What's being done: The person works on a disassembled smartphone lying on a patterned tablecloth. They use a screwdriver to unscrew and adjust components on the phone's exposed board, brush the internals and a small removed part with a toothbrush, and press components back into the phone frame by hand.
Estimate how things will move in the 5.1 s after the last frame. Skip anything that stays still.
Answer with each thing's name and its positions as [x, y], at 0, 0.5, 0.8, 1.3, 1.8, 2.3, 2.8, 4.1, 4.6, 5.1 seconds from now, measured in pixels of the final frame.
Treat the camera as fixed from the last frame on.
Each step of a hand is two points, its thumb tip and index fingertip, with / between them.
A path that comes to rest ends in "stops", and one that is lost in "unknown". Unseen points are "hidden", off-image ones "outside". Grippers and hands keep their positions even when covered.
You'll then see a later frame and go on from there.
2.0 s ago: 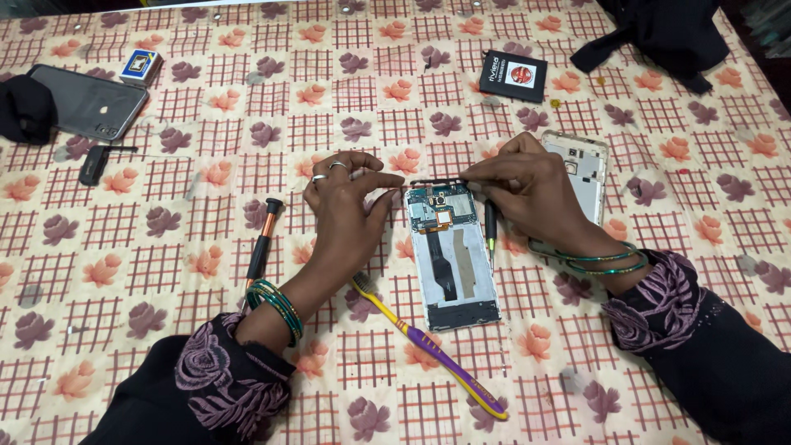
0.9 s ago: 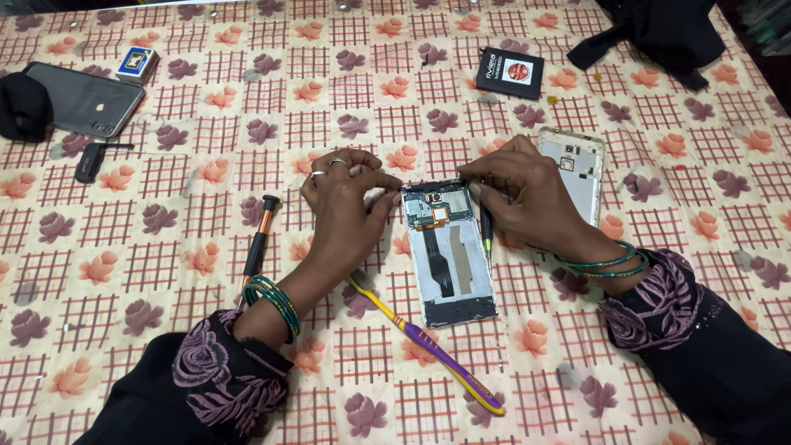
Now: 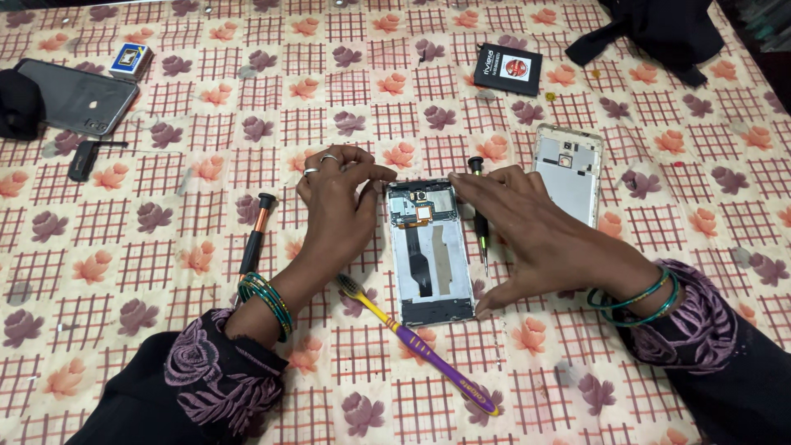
green and black screwdriver: [481, 219] [499, 215] [469, 203] [469, 203] [497, 201] hidden hidden hidden hidden hidden
left hand: [377, 188]/[392, 180] [385, 182]/[386, 177] [385, 193]/[388, 184] [388, 193]/[392, 187] [390, 192]/[392, 186] [391, 190]/[393, 185] [378, 190]/[386, 182] [375, 195]/[384, 184] [392, 191]/[389, 185] [395, 189]/[395, 183]
right hand: [487, 318]/[458, 176] [505, 213]/[487, 184] [486, 213]/[457, 171] [485, 215]/[456, 175] [492, 222]/[494, 201] [467, 196]/[455, 174] [458, 195]/[445, 175] [459, 202]/[442, 179] stops

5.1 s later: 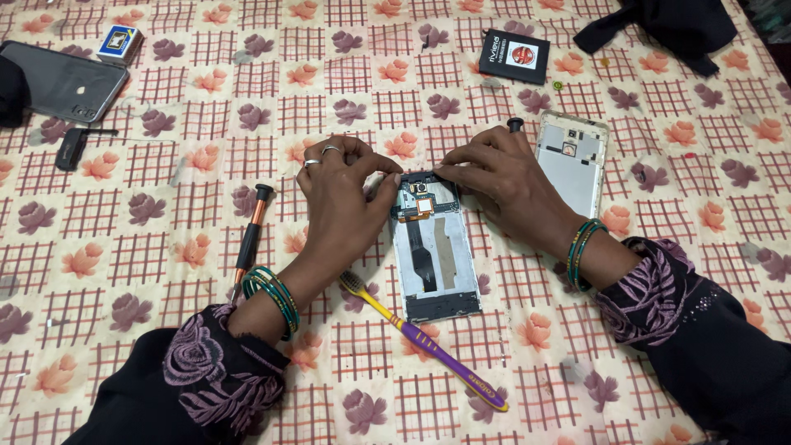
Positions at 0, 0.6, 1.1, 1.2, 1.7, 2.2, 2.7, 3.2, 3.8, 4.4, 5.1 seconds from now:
left hand: [395, 182]/[395, 175] [397, 176]/[392, 170] [389, 180]/[389, 175] [385, 181]/[389, 172] [383, 182]/[388, 174] [382, 179]/[389, 168] [384, 181]/[389, 174] [385, 183]/[388, 175] [387, 181]/[389, 173] [385, 180]/[388, 171] [379, 174]/[381, 164]
right hand: [463, 197]/[437, 170] [463, 190]/[447, 167] [470, 190]/[450, 171] [473, 187]/[450, 169] [472, 189]/[450, 170] [469, 193]/[448, 169] [471, 195]/[447, 168] [469, 196]/[446, 167] [463, 191]/[455, 169] [462, 189]/[457, 170] [464, 183]/[450, 162]

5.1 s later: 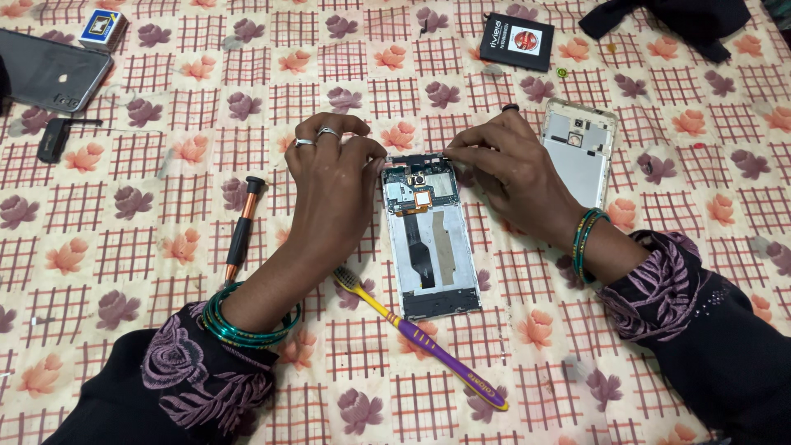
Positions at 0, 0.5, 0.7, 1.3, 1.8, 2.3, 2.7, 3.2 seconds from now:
small black plastic strip: [417, 159] [419, 160] [418, 159] [416, 165] [418, 169] [420, 165] [423, 166] [430, 168]
left hand: [376, 166]/[378, 156] [380, 169]/[382, 158] [378, 167]/[380, 157] [377, 172]/[378, 164] [380, 179]/[381, 174] [384, 177]/[383, 172] [384, 173]/[382, 169] [392, 174]/[391, 172]
right hand: [463, 176]/[450, 153] [464, 167]/[457, 152] [464, 167]/[460, 153] [469, 181]/[451, 159] [468, 188]/[452, 163] [474, 177]/[457, 155] [515, 407]/[495, 413] outside/[454, 417]

